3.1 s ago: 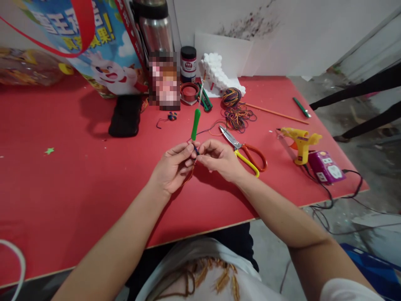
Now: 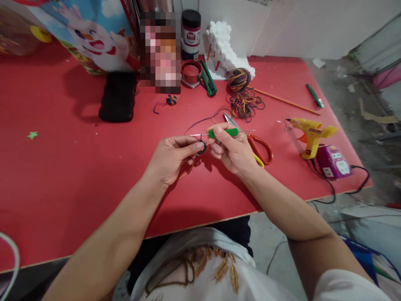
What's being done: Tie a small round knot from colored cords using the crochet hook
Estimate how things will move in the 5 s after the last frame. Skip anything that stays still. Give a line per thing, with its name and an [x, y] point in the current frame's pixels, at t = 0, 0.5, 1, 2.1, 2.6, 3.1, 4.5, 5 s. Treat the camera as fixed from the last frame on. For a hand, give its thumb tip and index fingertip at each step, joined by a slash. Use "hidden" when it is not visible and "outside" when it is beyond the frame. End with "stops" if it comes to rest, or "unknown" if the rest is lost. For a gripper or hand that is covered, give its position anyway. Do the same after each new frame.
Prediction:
green-handled crochet hook: [223, 133] [236, 128] [215, 140] hidden hidden hidden hidden hidden
small round knot of colored cord with trailing ends: [202, 146] [195, 141] [191, 137] [203, 138] [204, 139] [206, 138] [204, 139] [202, 136]
left hand: [209, 146]/[201, 143] [200, 140]/[194, 138] [194, 134]/[192, 133] [189, 128]/[195, 127] [196, 135]/[199, 140] [196, 133]/[195, 140] [199, 136]/[196, 126] [197, 141]/[196, 138]
right hand: [215, 126]/[213, 131] [224, 117]/[221, 125] [225, 135]/[210, 129] [200, 133]/[202, 134] [199, 134]/[204, 139] [200, 130]/[205, 136] [200, 136]/[205, 138] [203, 145]/[201, 134]

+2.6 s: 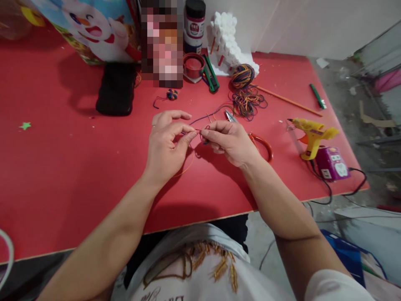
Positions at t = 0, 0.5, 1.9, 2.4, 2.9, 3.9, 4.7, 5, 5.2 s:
left hand: [196, 132]/[200, 137] [196, 130]/[196, 137] [200, 133]/[197, 122] [197, 138]/[197, 135] [198, 137]/[196, 136] [200, 140]/[199, 138] [199, 137]/[197, 139] stops
right hand: [199, 131]/[204, 136] [202, 127]/[205, 133] [201, 133]/[205, 135] [203, 143]/[201, 131] [188, 145]/[198, 144] [203, 138]/[203, 137] [201, 138]/[206, 139] [200, 139]/[205, 138] [203, 138]/[203, 133]

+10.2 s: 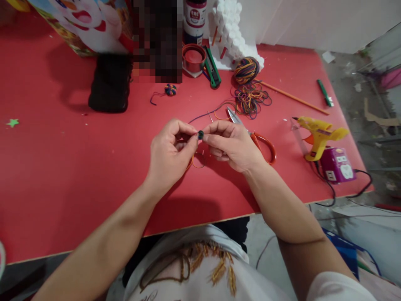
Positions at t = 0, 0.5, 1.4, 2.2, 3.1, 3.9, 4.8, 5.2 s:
small round knot of colored cord with trailing ends: [200, 135] [205, 134] [202, 134] [201, 132] [200, 136] [204, 135] [211, 136] [212, 136]
left hand: [196, 137]/[195, 136] [200, 138]/[199, 140] [205, 137]/[197, 137] [200, 132]/[193, 132] [202, 134]/[195, 135] [202, 134]/[197, 139] [207, 147]/[200, 135] [201, 135]/[207, 140]
right hand: [200, 137]/[205, 135] [202, 140]/[209, 138] [198, 136]/[208, 136] [202, 133]/[202, 131] [202, 137]/[207, 137] [205, 133]/[210, 136] [205, 129]/[213, 133] [206, 127]/[214, 133]

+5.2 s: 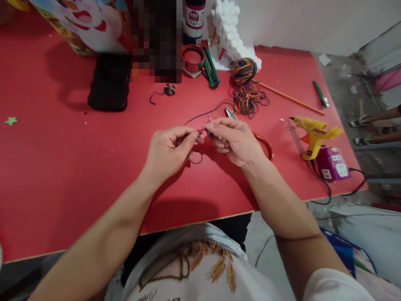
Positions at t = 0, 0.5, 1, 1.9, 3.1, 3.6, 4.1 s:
small round knot of colored cord with trailing ends: [210, 134] [209, 135] [209, 133] [210, 130] [201, 130] [199, 128] [201, 135]
left hand: [199, 133]/[206, 138] [197, 134]/[206, 136] [197, 126]/[197, 136] [195, 116]/[181, 130] [196, 132]/[197, 132] [199, 134]/[194, 137] [204, 138]/[196, 136]
right hand: [204, 125]/[212, 131] [203, 126]/[210, 133] [202, 124]/[211, 130] [205, 122]/[215, 131] [205, 127]/[209, 131] [198, 125]/[203, 132] [202, 137]/[205, 136]

